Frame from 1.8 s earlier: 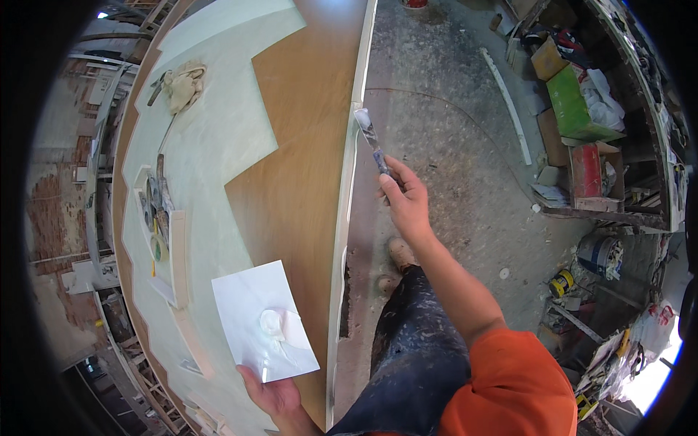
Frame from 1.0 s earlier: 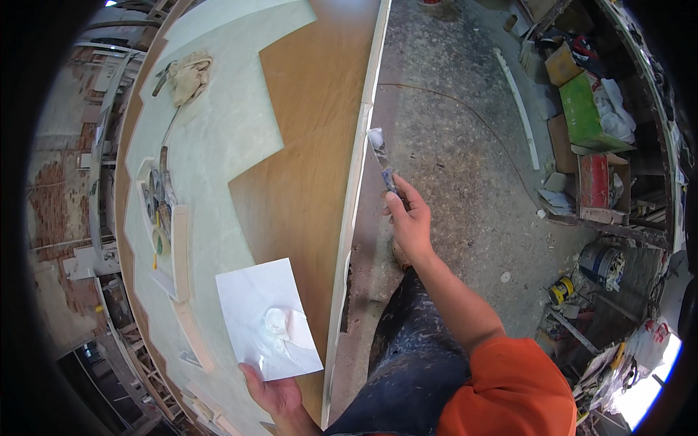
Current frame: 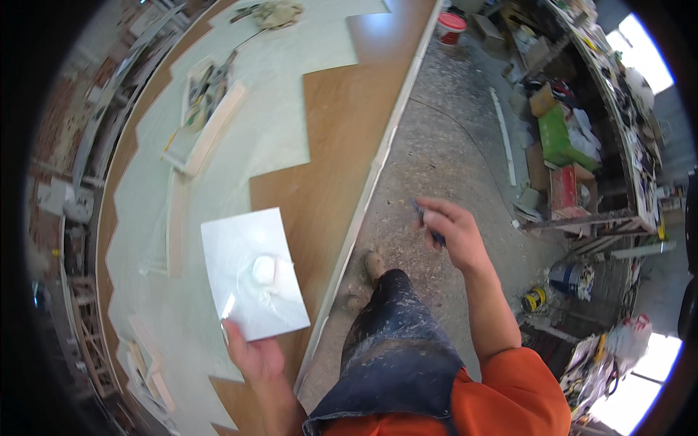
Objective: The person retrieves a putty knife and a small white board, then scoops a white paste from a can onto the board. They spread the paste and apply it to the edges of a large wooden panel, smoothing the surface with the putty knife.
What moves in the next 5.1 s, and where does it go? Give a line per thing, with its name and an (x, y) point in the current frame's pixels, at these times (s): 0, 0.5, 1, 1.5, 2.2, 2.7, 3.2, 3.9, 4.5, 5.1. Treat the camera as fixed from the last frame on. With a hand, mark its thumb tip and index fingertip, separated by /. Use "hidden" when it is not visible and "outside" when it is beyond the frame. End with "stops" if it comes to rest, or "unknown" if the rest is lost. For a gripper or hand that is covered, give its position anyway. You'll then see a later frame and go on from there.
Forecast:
putty knife with blue handle: (428, 221) (409, 154) (403, 169) (387, 241) (358, 261) (307, 402) (318, 414) (344, 312) (349, 350) (320, 355)
small white board with paste: (254, 274) (263, 275) (260, 280) (249, 321) (246, 334) (239, 380) (226, 409) (236, 401) (235, 415) (235, 425)
left hand: (222, 321)/(229, 293) (226, 313)/(238, 291) (223, 320)/(235, 296) (216, 360)/(225, 334) (214, 371)/(223, 345) (220, 410)/(224, 386) (215, 435)/(212, 415) (217, 430)/(221, 409) outside/(220, 421) outside/(219, 430)
right hand: (426, 219)/(417, 204) (412, 165)/(409, 156) (403, 182)/(406, 172) (390, 255)/(386, 239) (353, 279)/(360, 261) (332, 411)/(321, 396) (337, 427)/(331, 412) (344, 329)/(349, 313) (349, 365)/(352, 348) (319, 369)/(323, 354)

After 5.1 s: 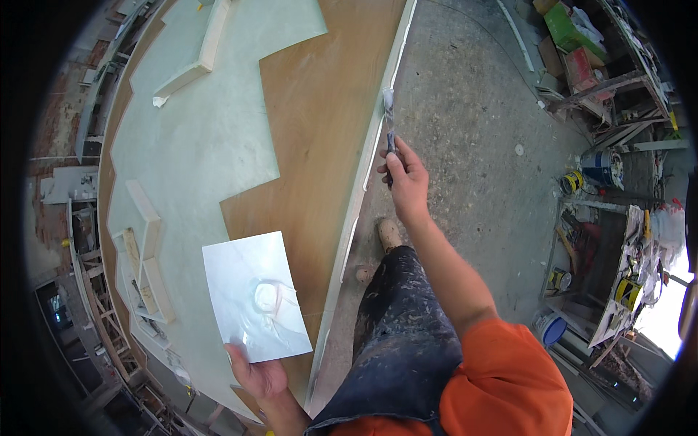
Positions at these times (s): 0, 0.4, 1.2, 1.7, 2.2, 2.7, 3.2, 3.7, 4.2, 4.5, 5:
putty knife with blue handle: (390, 134) (397, 161) (348, 383) (383, 225) (378, 229) (361, 296) (345, 288) (356, 292) (314, 421) (313, 432) (358, 341)
small white board with paste: (256, 296) (257, 302) (249, 386) (257, 372) (256, 373) (264, 379) (263, 386) (265, 386) (262, 413) (258, 422) (263, 411)
left hand: (222, 346)/(230, 314) (228, 354)/(232, 323) (245, 417)/(237, 392) (241, 409)/(242, 383) (243, 411)/(240, 386) (247, 414)/(248, 390) (248, 420)/(245, 397) (249, 421)/(249, 398) outside/(252, 416) outside/(252, 425) outside/(253, 419)
right hand: (390, 156)/(392, 140) (398, 181)/(403, 165) (375, 392)/(363, 374) (386, 243)/(386, 221) (379, 250)/(383, 229) (365, 313)/(365, 289) (346, 308)/(349, 287) (358, 312)/(364, 292) (339, 429)/(323, 422) outside/(322, 434) (361, 355)/(359, 335)

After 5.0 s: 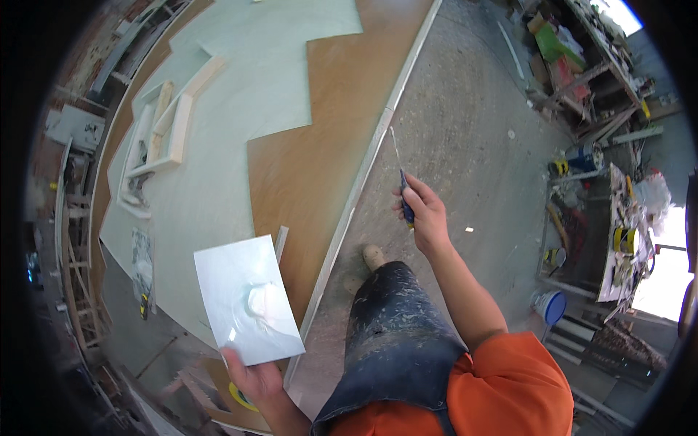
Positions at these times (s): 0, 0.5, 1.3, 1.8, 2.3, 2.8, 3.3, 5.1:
putty knife with blue handle: (402, 178) (389, 154) (398, 186) (358, 224) (365, 246) (294, 390) (355, 302) (315, 345)
small white board with paste: (248, 301) (248, 294) (254, 303) (248, 332) (250, 341) (237, 374) (231, 380) (238, 425)
left hand: (219, 350)/(227, 319) (217, 341)/(226, 312) (224, 352)/(231, 322) (221, 374)/(226, 345) (226, 383)/(230, 354) (227, 413)/(225, 387) (221, 419)/(219, 395) outside/(228, 434)
right hand: (406, 191)/(402, 177) (390, 173)/(392, 159) (397, 204)/(398, 190) (357, 244)/(359, 225) (363, 263)/(366, 245) (324, 400)/(307, 390) (358, 320)/(357, 298) (313, 358)/(316, 341)

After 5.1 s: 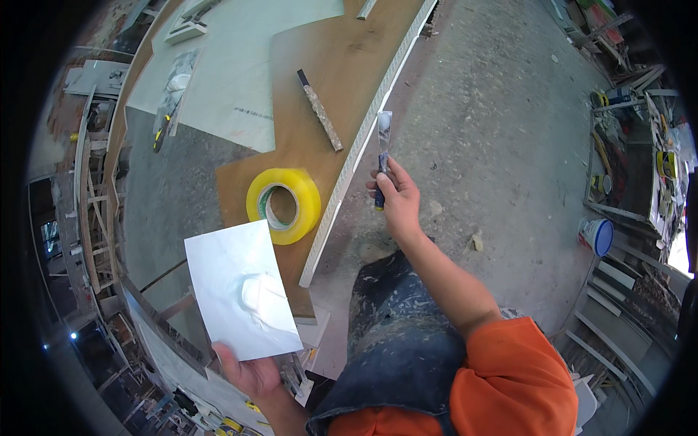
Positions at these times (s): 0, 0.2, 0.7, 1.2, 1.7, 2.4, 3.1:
putty knife with blue handle: (383, 159) (404, 179) (277, 361) (380, 238) (370, 211) (347, 299) (340, 282)
small white board with paste: (241, 291) (242, 289) (212, 320) (208, 310) (207, 306) (191, 282) (198, 294)
left hand: (212, 347)/(220, 311) (210, 343)/(220, 306) (199, 357)/(200, 325) (182, 349)/(189, 317) (178, 345)/(187, 315) (152, 306)/(170, 277) (157, 321)/(172, 290)
right hand: (379, 177)/(383, 158) (399, 202)/(399, 182) (308, 382)/(291, 366) (387, 254)/(383, 233) (370, 230)/(375, 210) (349, 313)/(350, 294) (341, 298)/(349, 281)

